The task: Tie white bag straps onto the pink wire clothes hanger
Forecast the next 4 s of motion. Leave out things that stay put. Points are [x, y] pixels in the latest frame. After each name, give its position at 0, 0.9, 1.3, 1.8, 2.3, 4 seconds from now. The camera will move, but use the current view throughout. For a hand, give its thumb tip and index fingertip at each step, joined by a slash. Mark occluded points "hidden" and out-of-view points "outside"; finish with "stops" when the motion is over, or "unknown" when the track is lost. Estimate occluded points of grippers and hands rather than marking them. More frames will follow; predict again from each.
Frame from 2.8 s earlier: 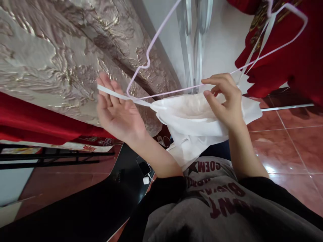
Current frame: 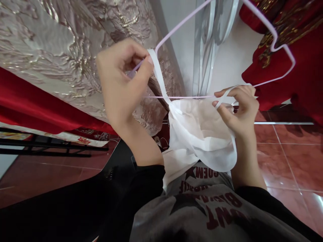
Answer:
pink wire clothes hanger: [207, 97] [212, 96] [214, 96] [207, 96] [209, 97] [206, 96]
white fabric bag with straps: [201, 134] [218, 131] [210, 132] [201, 131] [200, 127] [207, 126]
left hand: [149, 55]/[153, 63] [150, 86]/[162, 97] [152, 87]/[164, 99] [161, 100]/[172, 102] [119, 101]/[113, 84] [155, 89]/[160, 97]
right hand: [212, 102]/[215, 101] [303, 67]/[313, 60] unknown

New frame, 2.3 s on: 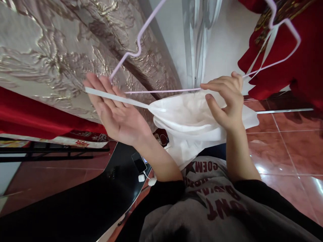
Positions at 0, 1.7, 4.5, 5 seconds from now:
white fabric bag with straps: [194, 122] [201, 121] [204, 125] [198, 125]
left hand: [102, 101]/[91, 82] [141, 85]/[149, 93] [147, 88]/[162, 93] [147, 97]/[142, 91]
right hand: [207, 96]/[198, 90] outside unknown

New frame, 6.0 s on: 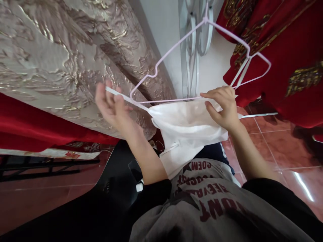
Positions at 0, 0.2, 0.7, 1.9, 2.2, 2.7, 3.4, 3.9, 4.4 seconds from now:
pink wire clothes hanger: [203, 97] [196, 99] [180, 98] [205, 100] [205, 102] [204, 101] [199, 98] [218, 88] [209, 108]
white fabric bag with straps: [188, 126] [185, 127] [192, 125] [213, 134] [198, 137] [196, 139] [196, 122] [224, 109] [212, 128]
left hand: [119, 92]/[101, 86] [134, 90]/[143, 89] [126, 83]/[141, 97] [137, 98]/[141, 103] [142, 111]/[136, 104] [138, 85]/[109, 63] [128, 82]/[136, 86] [135, 83]/[141, 92] [126, 87]/[134, 91]
right hand: [206, 103]/[199, 97] [202, 105]/[195, 98] [234, 95]/[246, 77] [305, 94]/[303, 73] [215, 100]/[211, 90] [212, 107]/[213, 91] [208, 105]/[208, 96] [289, 69]/[305, 56] [305, 57]/[308, 48]

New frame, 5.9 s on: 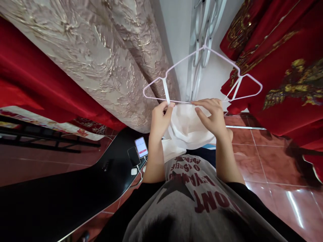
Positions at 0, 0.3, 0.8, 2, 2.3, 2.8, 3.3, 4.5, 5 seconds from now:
pink wire clothes hanger: [201, 102] [201, 103] [187, 100] [194, 100] [202, 100] [204, 100] [201, 102] [194, 100] [197, 102]
white fabric bag with straps: [191, 126] [192, 128] [185, 126] [194, 127] [184, 123] [185, 124] [189, 127] [190, 124] [190, 124]
left hand: [176, 103]/[176, 107] [149, 87]/[151, 79] [158, 90]/[166, 99] [166, 95]/[171, 98] [139, 92]/[138, 86] [150, 93]/[145, 96] [157, 75]/[155, 86] [155, 89]/[162, 95] [150, 96]/[159, 106]
right hand: [196, 108]/[190, 105] [200, 107]/[193, 106] [191, 110]/[186, 103] [202, 102]/[204, 92] [217, 98]/[210, 94] [214, 96]/[217, 84] [208, 102]/[210, 93] [197, 103]/[193, 102] [202, 103]/[196, 103]

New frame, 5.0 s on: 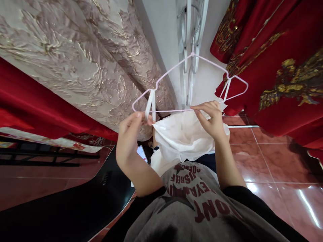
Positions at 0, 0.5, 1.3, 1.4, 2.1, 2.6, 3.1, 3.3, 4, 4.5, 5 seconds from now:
pink wire clothes hanger: [191, 110] [185, 109] [183, 109] [183, 108] [183, 108] [192, 109] [194, 108] [194, 106] [191, 109] [193, 106] [187, 107]
white fabric bag with straps: [184, 134] [175, 133] [186, 132] [188, 130] [185, 135] [178, 133] [187, 133] [188, 132] [189, 135] [187, 131] [175, 133]
left hand: [139, 110]/[150, 119] [134, 102]/[139, 101] [147, 98]/[155, 109] [148, 98]/[155, 109] [153, 102]/[160, 107] [131, 104]/[132, 97] [143, 88]/[146, 95] [142, 99]/[147, 103] [139, 99]/[143, 105] [164, 106]/[168, 112] [131, 101]/[130, 97]
right hand: [196, 110]/[190, 111] [190, 114]/[184, 111] [230, 83]/[229, 79] [244, 81]/[248, 67] [200, 107]/[201, 94] [213, 103]/[209, 93] [206, 104]/[203, 102] [205, 104]/[202, 102] [222, 88]/[227, 86] [195, 110]/[191, 108] [194, 112]/[187, 108]

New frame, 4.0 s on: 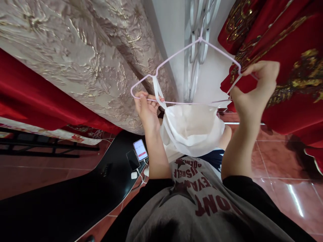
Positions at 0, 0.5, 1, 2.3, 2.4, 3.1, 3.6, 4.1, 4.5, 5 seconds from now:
white fabric bag with straps: [192, 130] [191, 126] [177, 128] [193, 125] [193, 125] [197, 127] [190, 130] [183, 128] [188, 129] [197, 123]
left hand: [140, 90]/[144, 97] [167, 99]/[171, 105] [132, 92]/[130, 88] [157, 90]/[163, 99] [157, 90]/[163, 99] [156, 89]/[162, 99] [163, 96]/[166, 98] [152, 94]/[148, 87] [145, 81]/[150, 89] [145, 90]/[152, 99]
right hand: [232, 81]/[239, 79] [200, 104]/[195, 102] [199, 106]/[192, 102] [247, 86]/[265, 65] [251, 89]/[274, 70] [271, 91]/[271, 80] [199, 101]/[196, 105] [203, 99]/[199, 103] [201, 100]/[197, 104] [252, 87]/[259, 78]

